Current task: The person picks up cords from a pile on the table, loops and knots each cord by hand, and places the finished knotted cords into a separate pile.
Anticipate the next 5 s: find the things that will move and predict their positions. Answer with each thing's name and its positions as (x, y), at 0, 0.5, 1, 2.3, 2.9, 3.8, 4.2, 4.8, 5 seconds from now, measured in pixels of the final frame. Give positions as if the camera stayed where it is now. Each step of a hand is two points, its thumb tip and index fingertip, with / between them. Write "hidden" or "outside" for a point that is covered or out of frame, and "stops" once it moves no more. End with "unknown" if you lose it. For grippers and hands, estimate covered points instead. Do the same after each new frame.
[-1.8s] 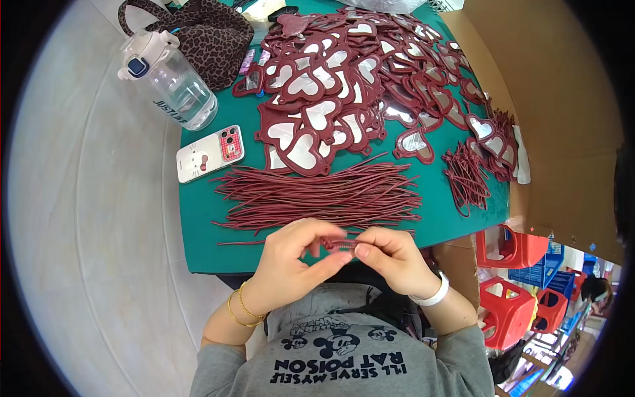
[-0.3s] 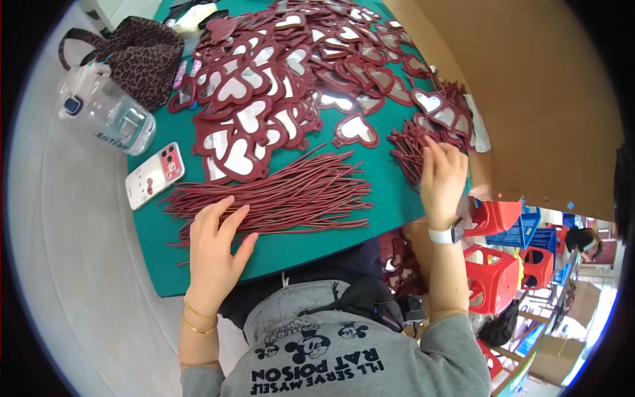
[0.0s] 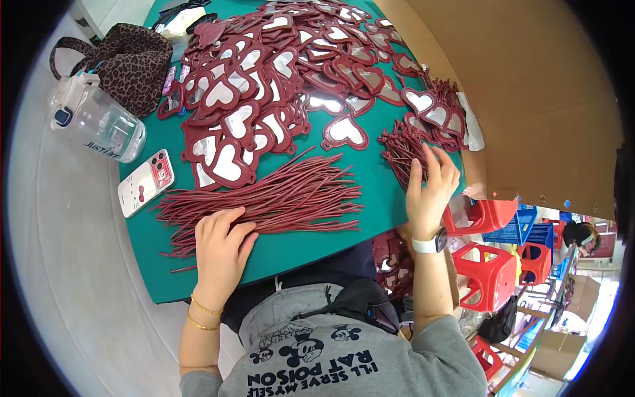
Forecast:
dark red cord: hidden (275, 246) (252, 292) (279, 279) (265, 270) (249, 252) (261, 249) (263, 247) (268, 247)
left hand: (250, 238)/(248, 225) (257, 255)/(255, 252) (193, 262)/(216, 257) (249, 271)/(257, 261) (251, 258)/(247, 236) (242, 259)/(235, 237) (252, 260)/(252, 243) (248, 254)/(264, 261) (253, 259)/(273, 266)
right hand: (418, 162)/(422, 149) (286, 215)/(277, 212) (288, 287)/(278, 275) (274, 243)/(268, 245) (263, 268)/(266, 263) (263, 260)/(264, 253) (279, 253)/(273, 244) (291, 239)/(260, 223) (290, 237)/(259, 219)

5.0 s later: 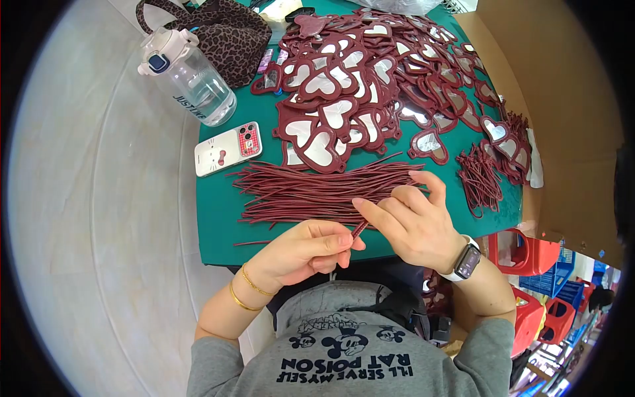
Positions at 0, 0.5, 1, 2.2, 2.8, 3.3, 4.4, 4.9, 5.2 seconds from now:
dark red cord: (359, 229) (358, 233) (342, 227) (358, 230) (361, 224) (356, 223) (354, 228) (348, 232) (349, 235)
left hand: (344, 236)/(358, 248) (346, 239)/(358, 250) (329, 213)/(343, 218) (352, 236)/(353, 226) (337, 228)/(333, 230) (348, 228)/(348, 226) (342, 235)/(341, 225) (332, 230)/(338, 226) (341, 238)/(344, 236)
right hand: (378, 226)/(358, 202) (379, 224)/(363, 207) (338, 246)/(334, 245) (365, 241)/(366, 224) (369, 234)/(371, 223) (356, 234)/(358, 224) (361, 225)/(355, 224) (356, 228)/(351, 220) (353, 233)/(348, 227)

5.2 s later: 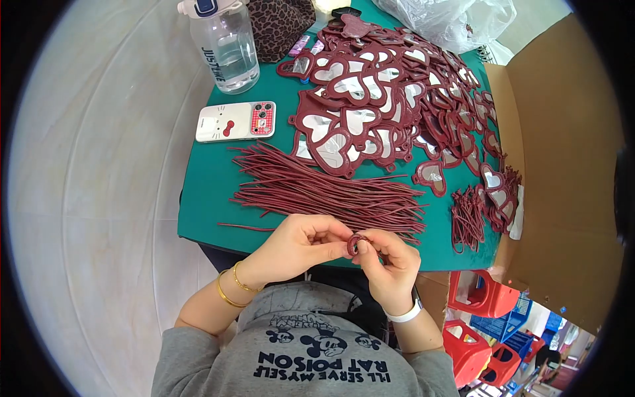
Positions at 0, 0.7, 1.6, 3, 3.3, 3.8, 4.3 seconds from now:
dark red cord: (355, 243) (356, 278) (352, 264) (335, 290) (348, 311) (335, 292) (340, 278)
left hand: (348, 244)/(351, 244) (333, 279)/(331, 280) (330, 267)/(329, 268) (338, 311)/(327, 293) (335, 321)/(322, 304) (330, 308)/(327, 286) (335, 290)/(333, 270)
right hand: (359, 242)/(356, 235) (377, 280)/(371, 263) (359, 276)/(365, 270) (354, 303)/(357, 299) (354, 315)/(361, 311) (359, 308)/(363, 305) (355, 285)/(358, 269)

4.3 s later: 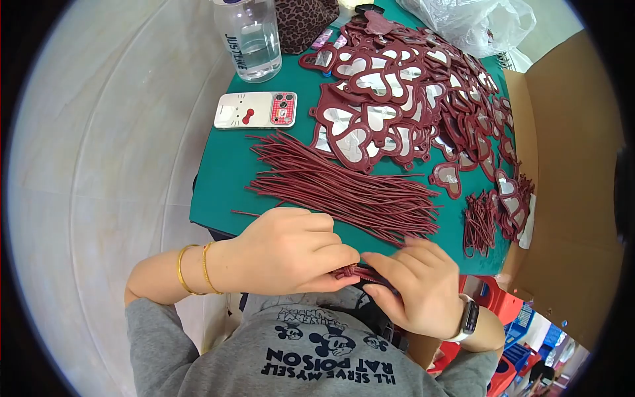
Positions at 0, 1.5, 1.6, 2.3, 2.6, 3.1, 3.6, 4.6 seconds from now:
dark red cord: hidden hidden hidden (349, 221) (336, 225) (343, 254) (345, 260) (358, 239)
left hand: (349, 284)/(349, 263) (334, 216)/(347, 193) (334, 213)/(345, 193) (325, 217)/(330, 210) (318, 228)/(321, 224) (323, 233)/(325, 221) (331, 237)/(333, 224) (357, 228)/(365, 220)
right hand: (369, 280)/(374, 264) (499, 223)/(501, 221) (496, 223)/(499, 220) (382, 211)/(363, 213) (391, 206)/(367, 205) (380, 214)/(363, 203) (380, 216)/(365, 208) (358, 248)/(359, 239)

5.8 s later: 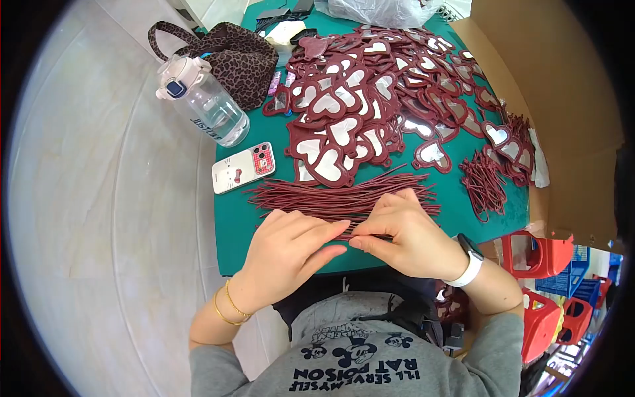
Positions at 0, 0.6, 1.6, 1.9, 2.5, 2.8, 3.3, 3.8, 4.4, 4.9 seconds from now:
dark red cord: (347, 236) (356, 233) (360, 230) (361, 219) (352, 209) (358, 225) (362, 241) (362, 228) (355, 239) (359, 212)
left hand: (334, 248)/(337, 226) (345, 232)/(352, 242) (341, 218)/(358, 224) (359, 233)/(356, 223) (347, 216)/(343, 210) (350, 231)/(348, 224) (354, 248)/(356, 238) (351, 236)/(339, 236) (352, 232)/(348, 236) (361, 225)/(358, 218)
right hand: (355, 249)/(360, 244) (374, 224)/(363, 210) (358, 247)/(353, 248) (354, 235)/(353, 244) (363, 226)/(373, 223) (370, 235)/(382, 224) (365, 254)/(371, 237) (366, 247)/(371, 238) (356, 240)/(351, 236) (366, 219)/(356, 215)

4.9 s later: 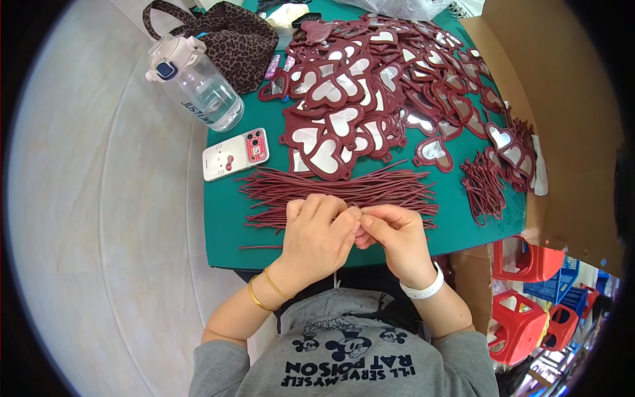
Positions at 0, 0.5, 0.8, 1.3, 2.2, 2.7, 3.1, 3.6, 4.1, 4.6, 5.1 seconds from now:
dark red cord: (357, 210) (363, 209) (364, 207) (352, 217) (377, 251) (365, 227) (364, 224) (369, 225) (373, 238) (381, 275) (374, 289)
left hand: (359, 225)/(356, 217) (354, 216)/(352, 209) (354, 218)/(353, 211) (343, 218)/(352, 219) (357, 256)/(354, 256) (355, 240)/(352, 234) (345, 231)/(346, 227) (358, 237)/(356, 233) (362, 240)/(361, 239) (364, 281)/(359, 278) (356, 291)/(354, 291)
right hand: (364, 219)/(354, 213) (372, 211)/(365, 205) (368, 210)/(366, 199) (360, 214)/(356, 204) (402, 250)/(394, 230) (377, 228)/(380, 222) (372, 230)/(372, 223) (382, 223)/(381, 215) (380, 245)/(381, 234) (381, 285)/(386, 275) (377, 297)/(379, 285)

